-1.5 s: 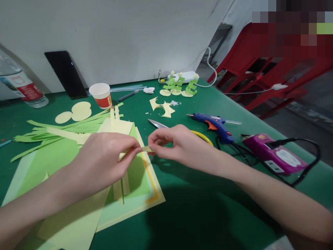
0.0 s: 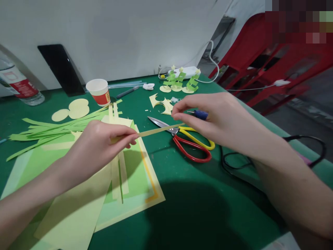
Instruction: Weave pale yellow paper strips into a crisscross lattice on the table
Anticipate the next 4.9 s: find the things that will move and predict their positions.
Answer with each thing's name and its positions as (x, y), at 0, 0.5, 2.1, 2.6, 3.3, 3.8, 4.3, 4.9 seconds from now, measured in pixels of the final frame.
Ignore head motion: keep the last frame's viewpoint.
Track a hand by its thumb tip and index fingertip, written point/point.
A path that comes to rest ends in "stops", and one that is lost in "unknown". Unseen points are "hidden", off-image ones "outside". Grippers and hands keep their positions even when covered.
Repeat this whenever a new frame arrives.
pale yellow folded paper strip: (138, 135) (154, 130) (146, 155) (144, 154) (151, 154) (139, 143) (150, 159) (140, 145)
left hand: (137, 142)/(139, 143) (140, 143)/(140, 147) (144, 161)/(138, 170) (132, 161)/(130, 167) (149, 163)/(152, 150) (136, 146)/(133, 154) (149, 158)/(147, 169) (138, 147)/(137, 153)
right hand: (173, 117)/(170, 124) (179, 115)/(177, 121) (150, 153)/(149, 159) (164, 152)/(168, 159) (167, 156)/(169, 162) (174, 137)/(174, 140) (161, 158)/(161, 164) (178, 132)/(179, 137)

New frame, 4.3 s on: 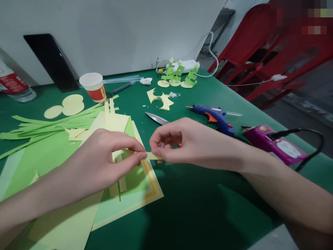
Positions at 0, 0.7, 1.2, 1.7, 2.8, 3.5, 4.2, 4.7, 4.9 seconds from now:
pale yellow folded paper strip: (147, 156) (136, 141) (129, 159) (133, 141) (154, 123) (156, 108) (159, 95) (165, 89) (164, 106)
left hand: (145, 155)/(144, 166) (134, 144)/(133, 150) (147, 159)/(141, 171) (130, 144)/(129, 152) (129, 134)/(129, 140) (115, 128)/(114, 132) (135, 120)/(145, 110) (147, 135)/(148, 125) (151, 145)/(153, 129)
right hand: (158, 155)/(159, 161) (176, 127)/(177, 133) (155, 156)/(153, 161) unknown

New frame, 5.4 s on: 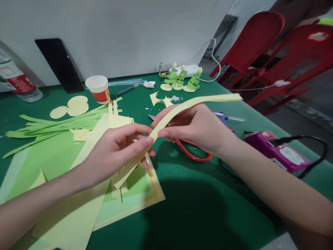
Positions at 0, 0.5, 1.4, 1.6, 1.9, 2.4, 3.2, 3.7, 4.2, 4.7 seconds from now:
pale yellow folded paper strip: (172, 113) (168, 112) (170, 111) (158, 120) (142, 102) (150, 132) (149, 142) (140, 132) (154, 149) (154, 126)
left hand: (155, 140)/(162, 140) (150, 137)/(160, 147) (142, 149)/(129, 157) (125, 152)/(107, 159) (100, 116)/(106, 105) (143, 143)/(152, 134) (142, 144)/(149, 147) (133, 137)/(140, 140) (147, 148)/(151, 155) (136, 136)/(135, 140)
right hand: (154, 137)/(153, 133) (153, 141)/(154, 137) (170, 106)/(180, 114) (196, 82)/(215, 97) (185, 90)/(196, 104) (150, 145)/(146, 159) (159, 140)/(154, 149) (187, 114)/(183, 119) (158, 149)/(156, 156) (192, 107)/(196, 115)

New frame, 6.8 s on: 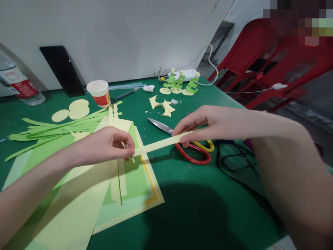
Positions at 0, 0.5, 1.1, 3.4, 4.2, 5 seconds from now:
pale yellow folded paper strip: (174, 140) (174, 145) (232, 164) hidden (158, 141) (145, 145)
left hand: (133, 152)/(131, 160) (147, 143)/(150, 144) (147, 152)/(150, 154) (124, 117)/(127, 120) (145, 151)/(142, 155) (138, 149)/(136, 155)
right hand: (180, 139)/(180, 142) (160, 146)/(159, 156) (156, 151)/(162, 161) unknown

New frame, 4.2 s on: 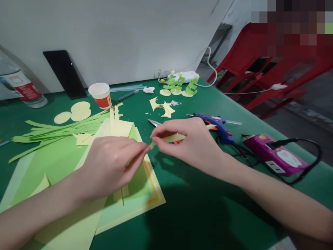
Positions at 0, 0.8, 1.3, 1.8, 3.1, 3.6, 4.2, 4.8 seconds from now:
pale yellow folded paper strip: (159, 142) (146, 146) (137, 127) (152, 136) (144, 147) (147, 160) (143, 146) (147, 157)
left hand: (146, 152)/(144, 156) (139, 150)/(138, 156) (116, 128)/(116, 137) (108, 123)/(109, 99) (137, 145)/(133, 156) (150, 156)/(143, 168) (141, 146)/(138, 152) (146, 155)/(144, 163)
right hand: (157, 139)/(153, 144) (152, 145)/(150, 149) (163, 127)/(164, 132) (164, 139)/(166, 144) (155, 146)/(153, 150) (151, 157)/(152, 165) (175, 124)/(175, 128) (155, 155)/(153, 159)

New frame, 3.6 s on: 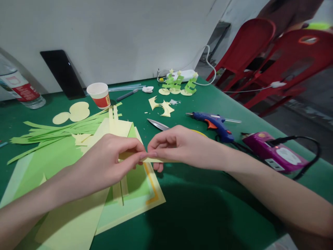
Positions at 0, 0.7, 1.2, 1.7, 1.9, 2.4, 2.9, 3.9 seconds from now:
pale yellow folded paper strip: (146, 160) (142, 145) (146, 157) (128, 128) (124, 127) (143, 154) (145, 157) (138, 140)
left hand: (148, 155)/(142, 168) (139, 146)/(137, 152) (145, 155)/(143, 163) (116, 128)/(110, 136) (121, 129)/(116, 137) (143, 153)/(142, 161) (142, 154)/(140, 163) (133, 142)/(132, 148)
right hand: (150, 157)/(151, 165) (173, 123)/(174, 128) (153, 154)/(151, 158) (189, 128)/(194, 135) (186, 118)/(187, 124) (150, 153)/(149, 158) (156, 155)/(153, 161) (170, 142)/(164, 133)

